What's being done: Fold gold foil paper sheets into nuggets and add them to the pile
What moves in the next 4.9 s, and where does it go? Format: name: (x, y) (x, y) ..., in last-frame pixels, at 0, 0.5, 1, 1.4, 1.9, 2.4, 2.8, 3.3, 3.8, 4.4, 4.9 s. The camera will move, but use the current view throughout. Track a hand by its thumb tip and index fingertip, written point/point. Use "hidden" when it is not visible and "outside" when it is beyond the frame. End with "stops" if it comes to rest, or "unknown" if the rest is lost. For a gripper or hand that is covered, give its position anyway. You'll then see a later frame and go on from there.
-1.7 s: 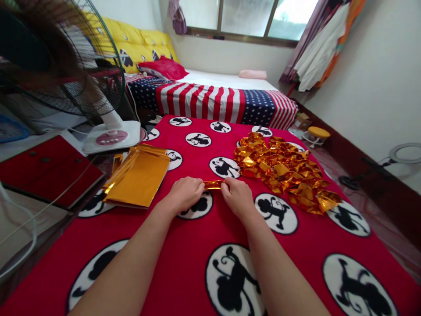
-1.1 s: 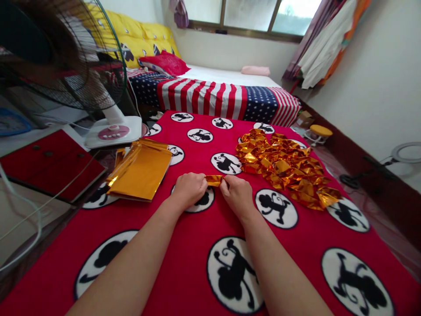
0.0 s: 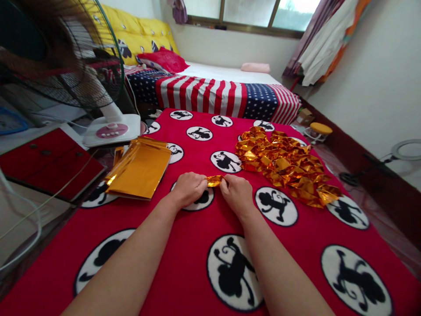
left hand: (206, 181)/(203, 188) (207, 176)/(203, 186) (207, 176)/(204, 186) (207, 175)/(203, 186) (207, 176)/(204, 187) (207, 174)/(203, 187) (208, 175)/(202, 188) (207, 175)/(204, 187) (208, 176)/(205, 188) (206, 171)/(200, 185) (207, 172)/(200, 185)

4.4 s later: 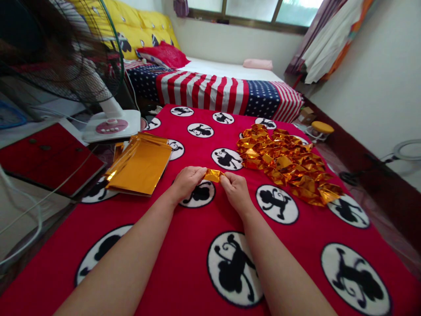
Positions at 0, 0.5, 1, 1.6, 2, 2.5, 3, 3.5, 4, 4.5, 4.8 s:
left hand: (207, 168)/(201, 182) (208, 169)/(201, 182) (209, 174)/(200, 186) (208, 168)/(201, 181) (205, 166)/(201, 179) (207, 167)/(205, 170) (207, 170)/(205, 178) stops
right hand: (222, 177)/(226, 188) (224, 174)/(224, 185) (223, 174)/(226, 186) (221, 176)/(225, 187) (223, 172)/(223, 180) (228, 171)/(225, 172) stops

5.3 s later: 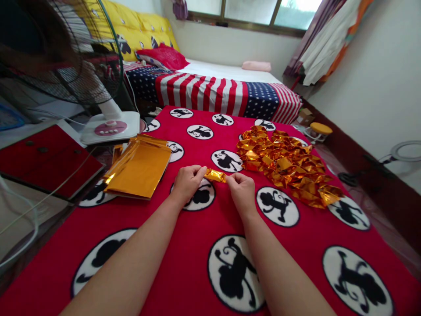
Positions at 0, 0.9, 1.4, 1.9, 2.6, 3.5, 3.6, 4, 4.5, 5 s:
folded gold foil nugget: (215, 176) (222, 169) (220, 168) (220, 167) (223, 165) (228, 166) (228, 164) (227, 164) (225, 175) (222, 173)
left hand: (206, 167)/(199, 181) (219, 177)/(217, 176) (218, 175)/(215, 175) (217, 172)/(214, 172) (208, 168)/(206, 172) (207, 166)/(205, 172) (207, 166)/(205, 172) (219, 183)/(216, 170) (209, 175)/(211, 182) (212, 176)/(210, 182)
right hand: (228, 178)/(230, 187) (232, 174)/(236, 180) (229, 175)/(234, 182) (229, 175)/(234, 182) (232, 175)/(234, 181) (241, 169)/(241, 166) (242, 168)/(241, 166) (241, 168)/(242, 166) (241, 167)/(242, 164) (249, 167)/(246, 165)

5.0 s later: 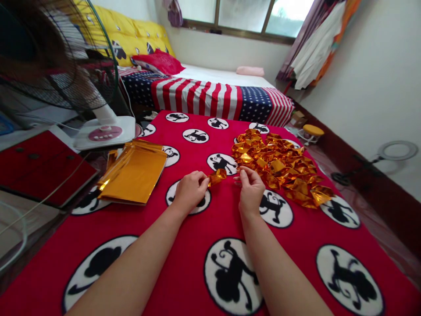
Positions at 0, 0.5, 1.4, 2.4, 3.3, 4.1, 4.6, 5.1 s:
folded gold foil nugget: (218, 176) (199, 168) (210, 178) (209, 181) (209, 175) (225, 176) (255, 177) (254, 179)
left hand: (208, 179)/(206, 186) (196, 172)/(188, 180) (198, 164)/(197, 169) (203, 172)/(202, 174) (200, 179)/(198, 183) (203, 173)/(201, 184) (201, 171)/(200, 183) (200, 170)/(200, 182)
right hand: (243, 170)/(240, 168) (238, 170)/(236, 169) (225, 177)/(224, 176) (223, 177)/(221, 178) (224, 178)/(218, 178) (239, 178)/(237, 179) (268, 180)/(267, 179) (215, 190)/(216, 185)

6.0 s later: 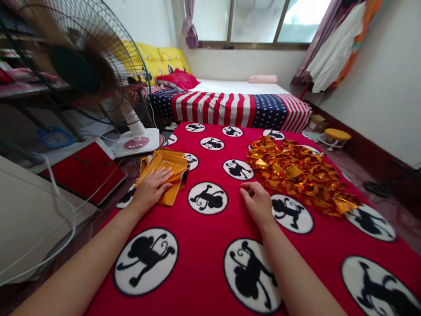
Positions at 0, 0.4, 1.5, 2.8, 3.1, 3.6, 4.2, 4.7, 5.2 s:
gold foil sheet with white back: (164, 178) (166, 175) (222, 201) (225, 191) (223, 191) (225, 188) (223, 192) stops
left hand: (172, 184)/(175, 174) (169, 181)/(174, 177) (217, 192)/(208, 174) (216, 193)/(213, 200) (217, 191)/(214, 192) (217, 187)/(215, 185) (218, 188)/(211, 176) stops
right hand: (242, 189)/(241, 188) (242, 189)/(240, 188) (241, 188)/(238, 182) (233, 192)/(238, 200) (233, 194)/(237, 188) (230, 190)/(234, 181) (234, 186)/(233, 190) stops

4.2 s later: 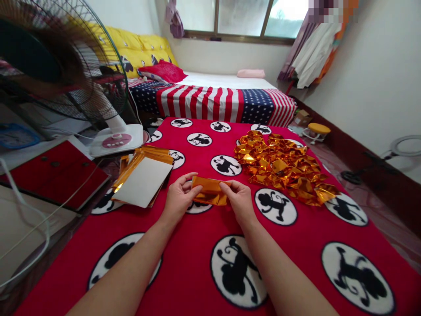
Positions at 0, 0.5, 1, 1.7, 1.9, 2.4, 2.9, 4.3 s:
left hand: (205, 186)/(198, 174) (202, 186)/(195, 173) (202, 186)/(196, 173) (201, 185)/(195, 172) (199, 183)/(193, 171) (207, 191)/(198, 174) (201, 187)/(198, 190) (204, 200)/(201, 184)
right hand: (221, 183)/(220, 187) (220, 184)/(220, 188) (220, 185)/(222, 189) (220, 184)/(222, 189) (216, 187)/(217, 190) (217, 186)/(219, 190) (223, 184)/(225, 190) (228, 188)/(229, 189)

